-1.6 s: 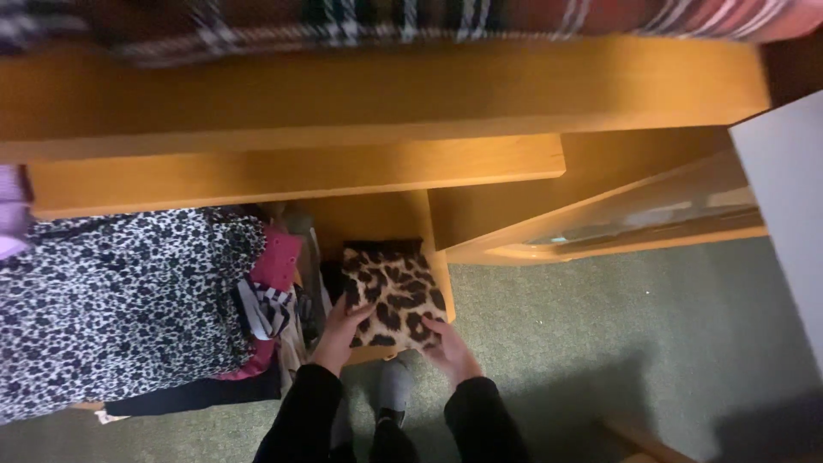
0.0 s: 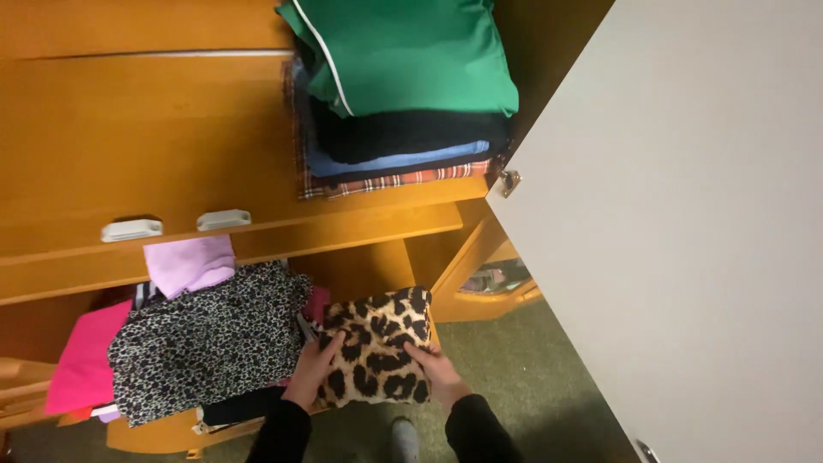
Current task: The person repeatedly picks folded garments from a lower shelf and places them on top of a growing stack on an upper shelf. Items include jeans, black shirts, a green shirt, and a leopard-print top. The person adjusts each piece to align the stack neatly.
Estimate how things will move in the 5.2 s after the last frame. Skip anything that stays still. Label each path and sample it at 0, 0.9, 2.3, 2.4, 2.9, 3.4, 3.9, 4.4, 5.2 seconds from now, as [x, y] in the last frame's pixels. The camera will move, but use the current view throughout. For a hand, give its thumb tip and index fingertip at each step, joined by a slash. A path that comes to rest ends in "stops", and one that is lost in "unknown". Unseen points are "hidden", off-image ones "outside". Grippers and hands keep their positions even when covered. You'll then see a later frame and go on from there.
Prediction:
folded leopard-print top: [377, 349] [359, 348] [402, 38] [403, 44] [410, 19] [418, 19] [403, 32] [422, 19] [422, 19]
left hand: [342, 333]/[324, 345] [308, 315]/[309, 337] [328, 18]/[313, 43] [329, 3]/[312, 42] [326, 31]/outside [403, 27]/[380, 0] [408, 43]/[354, 32] [316, 46]/[275, 10] [337, 78]/[320, 46]
right hand: [405, 345]/[406, 344] [405, 332]/[403, 309] outside/[491, 1] outside [486, 14]/outside [406, 10]/outside [397, 15]/outside [433, 11]/outside [495, 102]/[503, 44]

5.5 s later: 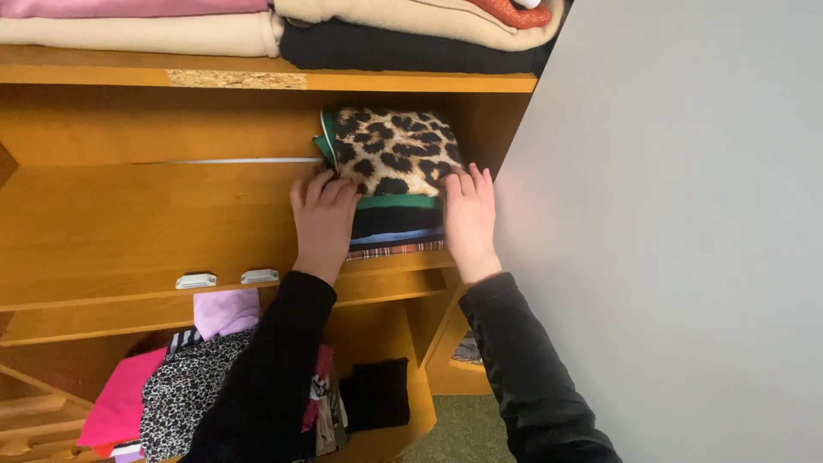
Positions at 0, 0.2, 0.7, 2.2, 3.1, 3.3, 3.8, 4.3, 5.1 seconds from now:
left hand: [356, 191]/[351, 188] [344, 199]/[349, 185] [337, 207]/[343, 201] [348, 336]/[351, 321] [368, 416]/[361, 404] [370, 422]/[363, 410] [383, 443]/[383, 442] [379, 439]/[379, 431] [380, 408]/[368, 405]
right hand: [448, 194]/[447, 185] [448, 194]/[444, 181] [455, 193]/[450, 187] [417, 331]/[411, 318] [417, 394]/[416, 383] [412, 402]/[413, 392] [412, 418]/[416, 407] [402, 424]/[422, 405] [409, 406]/[416, 402]

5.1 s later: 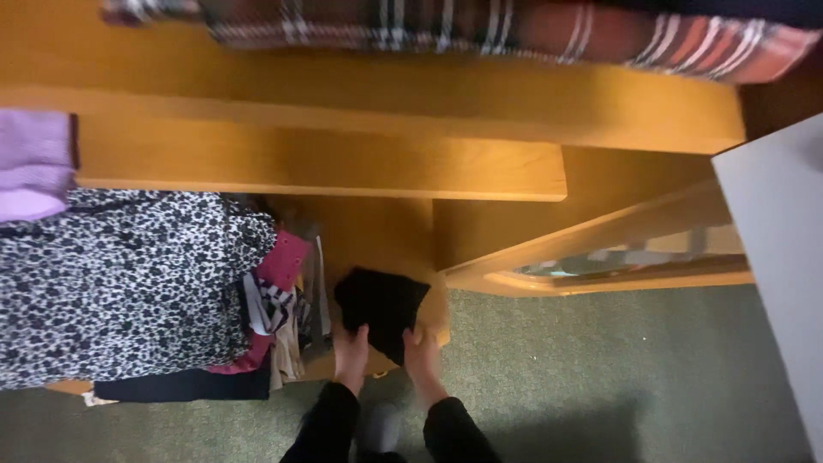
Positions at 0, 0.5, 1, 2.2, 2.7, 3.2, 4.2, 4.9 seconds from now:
small folded black garment: [381, 310] [374, 323] [371, 376] outside outside hidden hidden hidden
left hand: [364, 326]/[346, 314] [395, 376]/[400, 352] [273, 315]/[327, 325] [272, 403]/[296, 335] [237, 406]/[291, 345] [229, 358]/[246, 304] unknown
right hand: [405, 330]/[416, 322] [400, 324]/[397, 332] [415, 352]/[406, 345] [397, 378]/[382, 356] [393, 368]/[387, 339] [431, 361]/[409, 329] [693, 392]/[581, 307] unknown

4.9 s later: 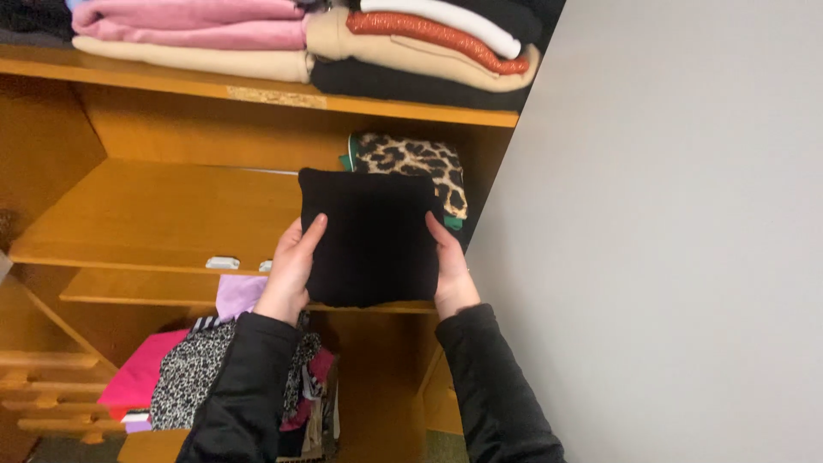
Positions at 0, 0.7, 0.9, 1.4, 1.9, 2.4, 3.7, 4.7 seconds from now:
small folded black garment: [370, 238] [390, 158] [403, 158] [412, 174] [408, 174] [402, 182] [402, 160] [403, 171]
left hand: [326, 213]/[329, 218] [342, 116]/[346, 121] [354, 122]/[349, 128] [388, 143]/[370, 131] [387, 133]/[371, 141] [363, 150]/[360, 158] [353, 173]/[352, 172] [365, 188]/[366, 194]
right hand: [427, 216]/[405, 222] [429, 117]/[427, 126] [438, 120]/[445, 127] [454, 141]/[461, 140] [446, 155]/[451, 153] [451, 166]/[450, 170] [458, 184]/[456, 181] [456, 194]/[452, 191]

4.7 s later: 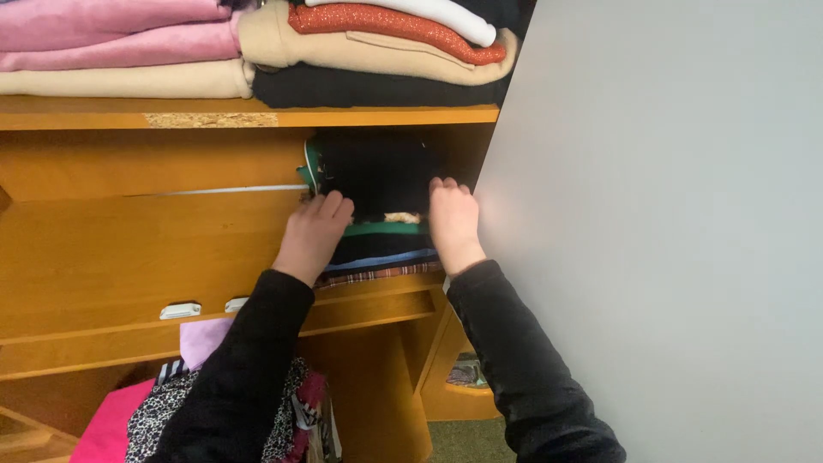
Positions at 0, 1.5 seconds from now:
left hand: [339, 207]/[341, 214] [306, 210]/[303, 228]
right hand: [442, 194]/[437, 190] [388, 197]/[386, 178]

